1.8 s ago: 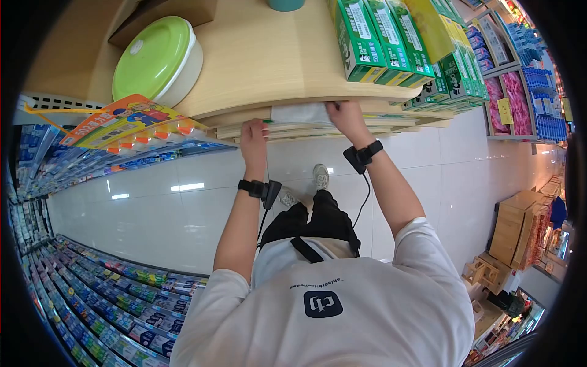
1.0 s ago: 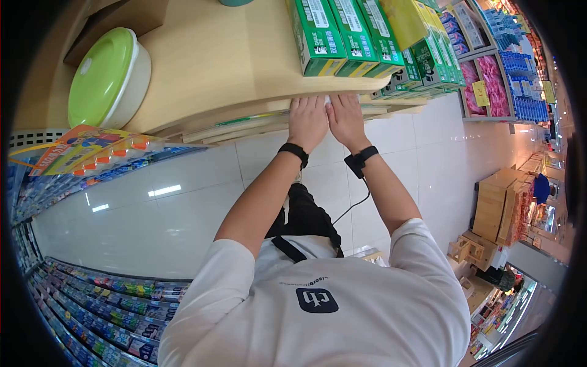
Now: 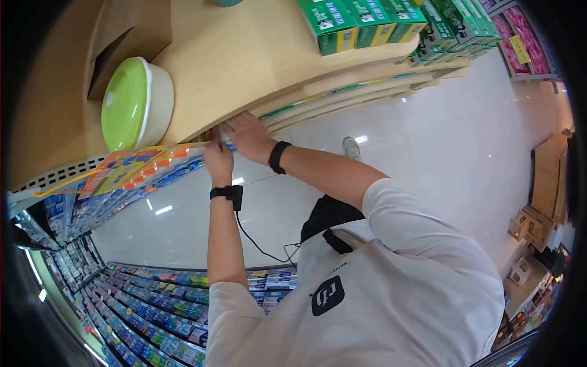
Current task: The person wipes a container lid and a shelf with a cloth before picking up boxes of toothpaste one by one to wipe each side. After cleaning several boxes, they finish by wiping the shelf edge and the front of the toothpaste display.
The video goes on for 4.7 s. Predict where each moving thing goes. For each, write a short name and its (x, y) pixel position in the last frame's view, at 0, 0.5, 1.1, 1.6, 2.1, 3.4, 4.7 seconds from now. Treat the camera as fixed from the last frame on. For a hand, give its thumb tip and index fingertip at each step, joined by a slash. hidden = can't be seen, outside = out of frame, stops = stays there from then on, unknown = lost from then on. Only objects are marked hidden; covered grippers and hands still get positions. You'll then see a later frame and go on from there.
white cloth: (227, 138) hidden hidden (345, 89) hidden (361, 73) hidden
left hand: (226, 139)/(223, 125) (351, 76)/(347, 76) (225, 142)/(213, 127) (344, 99)/(335, 81) (301, 117)/(287, 93) (365, 92)/(355, 66) (257, 131)/(233, 114)
right hand: (235, 134)/(226, 119) (353, 75)/(353, 62) (226, 141)/(220, 126) (348, 98)/(343, 76) (307, 115)/(296, 89) (368, 90)/(361, 63) (255, 129)/(243, 116)

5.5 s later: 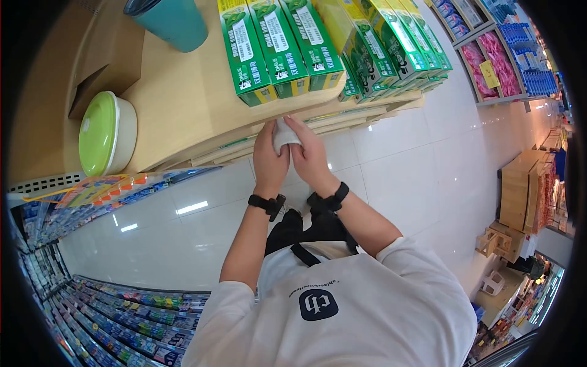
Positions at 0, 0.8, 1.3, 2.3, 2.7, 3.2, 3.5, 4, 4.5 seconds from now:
white cloth: (285, 134) (294, 118) (313, 115) (305, 130) (294, 122) (311, 122) (344, 174) (391, 216) (417, 196)
left hand: (283, 142)/(276, 121) (281, 178)/(283, 157) (262, 151)/(256, 128) (264, 149)/(256, 127) (263, 149)/(256, 128) (262, 151)/(254, 130) (264, 155)/(254, 132) (263, 228)/(263, 229) (294, 183)/(293, 185)
right hand: (291, 143)/(288, 118) (294, 130)/(288, 106) (318, 128)/(315, 105) (319, 141)/(310, 122) (302, 127)/(294, 107) (320, 140)/(308, 122) (349, 177)/(340, 170) (397, 211)/(398, 210) (423, 191)/(422, 189)

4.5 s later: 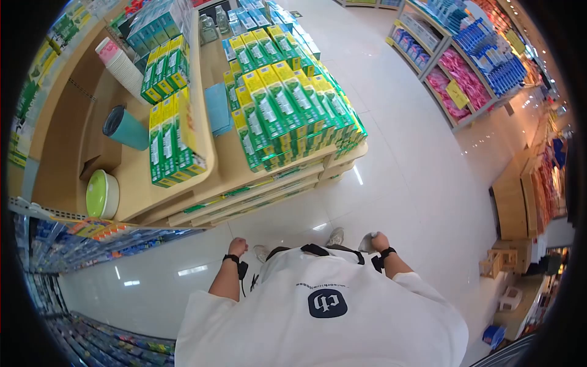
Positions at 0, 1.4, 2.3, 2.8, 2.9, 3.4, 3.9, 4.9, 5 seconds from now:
white cloth: (368, 242) (369, 106) (327, 69) (314, 84) (313, 84) (308, 86) (341, 40) (363, 76) (373, 79)
green and yellow Darlie toothpaste box: (297, 94) (297, 94) (297, 94) (303, 99) (307, 104) (307, 111) (345, 103) (343, 75) (344, 74)
left hand: (246, 241)/(248, 243) (354, 207)/(354, 208) (331, 118)/(308, 127) (327, 121)/(312, 129) (334, 123)/(319, 126) (330, 126)/(310, 137) (363, 124)/(344, 133) (360, 95)/(340, 92) (358, 98)/(341, 91)
right hand: (373, 237)/(373, 235) (367, 101)/(364, 102) (337, 67)/(324, 64) (318, 76)/(305, 72) (313, 71)/(299, 69) (307, 73)/(292, 75) (351, 48)/(339, 45) (374, 77)/(365, 66) (381, 80)/(373, 71)

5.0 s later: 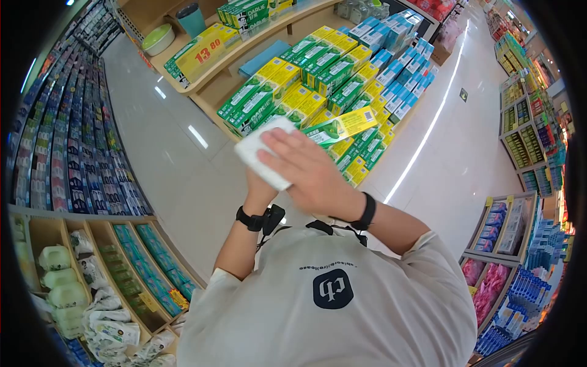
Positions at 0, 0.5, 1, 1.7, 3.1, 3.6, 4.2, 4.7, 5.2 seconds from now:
white cloth: (266, 151) (331, 116) (367, 103) (289, 148) (313, 123) (334, 112) (361, 105) (358, 110) (274, 153)
green and yellow Darlie toothpaste box: (321, 135) (300, 139) (308, 134) (312, 134) (308, 134) (311, 133) (305, 132) (309, 138) (318, 132)
left hand: (294, 163)/(275, 138) (275, 159)/(257, 144) (285, 166)/(265, 136) (292, 165)/(265, 142) (297, 163)/(273, 139) (296, 162)/(268, 139) (283, 160)/(260, 139) (294, 163)/(269, 133) (296, 155)/(276, 140)
right hand: (293, 168)/(272, 145) (339, 135)/(325, 114) (360, 111)/(364, 96) (308, 162)/(293, 141) (322, 146)/(306, 123) (337, 137)/(325, 110) (358, 122)/(359, 97) (361, 109)/(351, 109) (294, 164)/(276, 144)

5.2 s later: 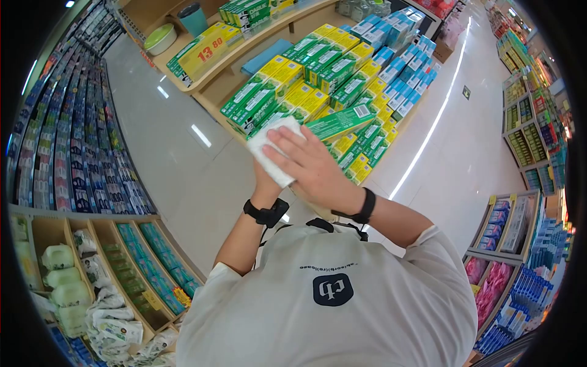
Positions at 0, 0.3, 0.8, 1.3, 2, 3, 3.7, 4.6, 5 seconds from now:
white cloth: (277, 150) (333, 103) (297, 124) (290, 120) (296, 127) (296, 135) (364, 110) (322, 114) (333, 108)
green and yellow Darlie toothpaste box: (321, 129) (303, 125) (318, 124) (313, 122) (312, 127) (312, 131) (310, 131) (299, 137) (298, 139)
left hand: (298, 152)/(279, 137) (286, 149)/(264, 136) (297, 147)/(274, 133) (295, 144)/(273, 128) (290, 148)/(271, 132) (293, 151)/(273, 136) (286, 152)/(266, 121) (290, 160)/(262, 138) (290, 161)/(263, 140)
right hand: (297, 161)/(279, 140) (333, 125)/(326, 100) (306, 140)/(297, 117) (303, 133)/(292, 109) (304, 150)/(289, 126) (305, 154)/(289, 131) (352, 111)/(351, 105) (325, 135)/(316, 107) (326, 134)/(317, 105)

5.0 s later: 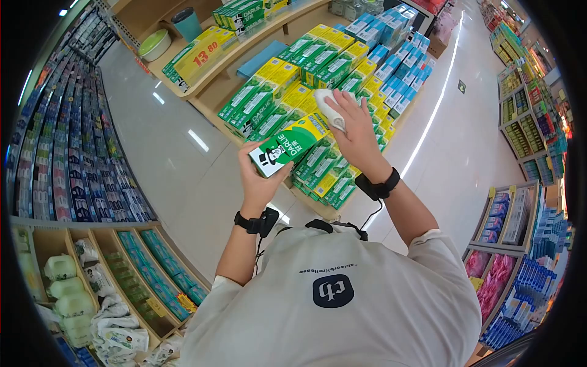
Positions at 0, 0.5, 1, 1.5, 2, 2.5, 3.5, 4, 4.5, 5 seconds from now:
white cloth: (331, 108) (324, 129) (316, 159) (292, 170) (292, 174) (290, 175) (322, 146) (323, 146) (317, 152) (335, 123)
green and yellow Darlie toothpaste box: (298, 140) (297, 146) (281, 156) (285, 177) (277, 160) (273, 159) (277, 164) (276, 166) (267, 164) (274, 152)
left hand: (291, 163)/(263, 143) (291, 166)/(262, 141) (283, 168)/(267, 127) (309, 182)/(286, 143) (299, 178)/(282, 145) (292, 173)/(274, 146) (273, 188)/(245, 145) (277, 192)/(236, 153) (250, 188)/(231, 147) (241, 177)/(232, 153)
right hand: (325, 134)/(316, 107) (325, 153)/(316, 117) (307, 184)/(303, 141) (315, 171)/(286, 153) (311, 184)/(283, 176) (305, 185)/(282, 176) (311, 150)/(310, 145) (314, 151)/(312, 143) (313, 146)/(301, 144) (323, 129)/(322, 117)

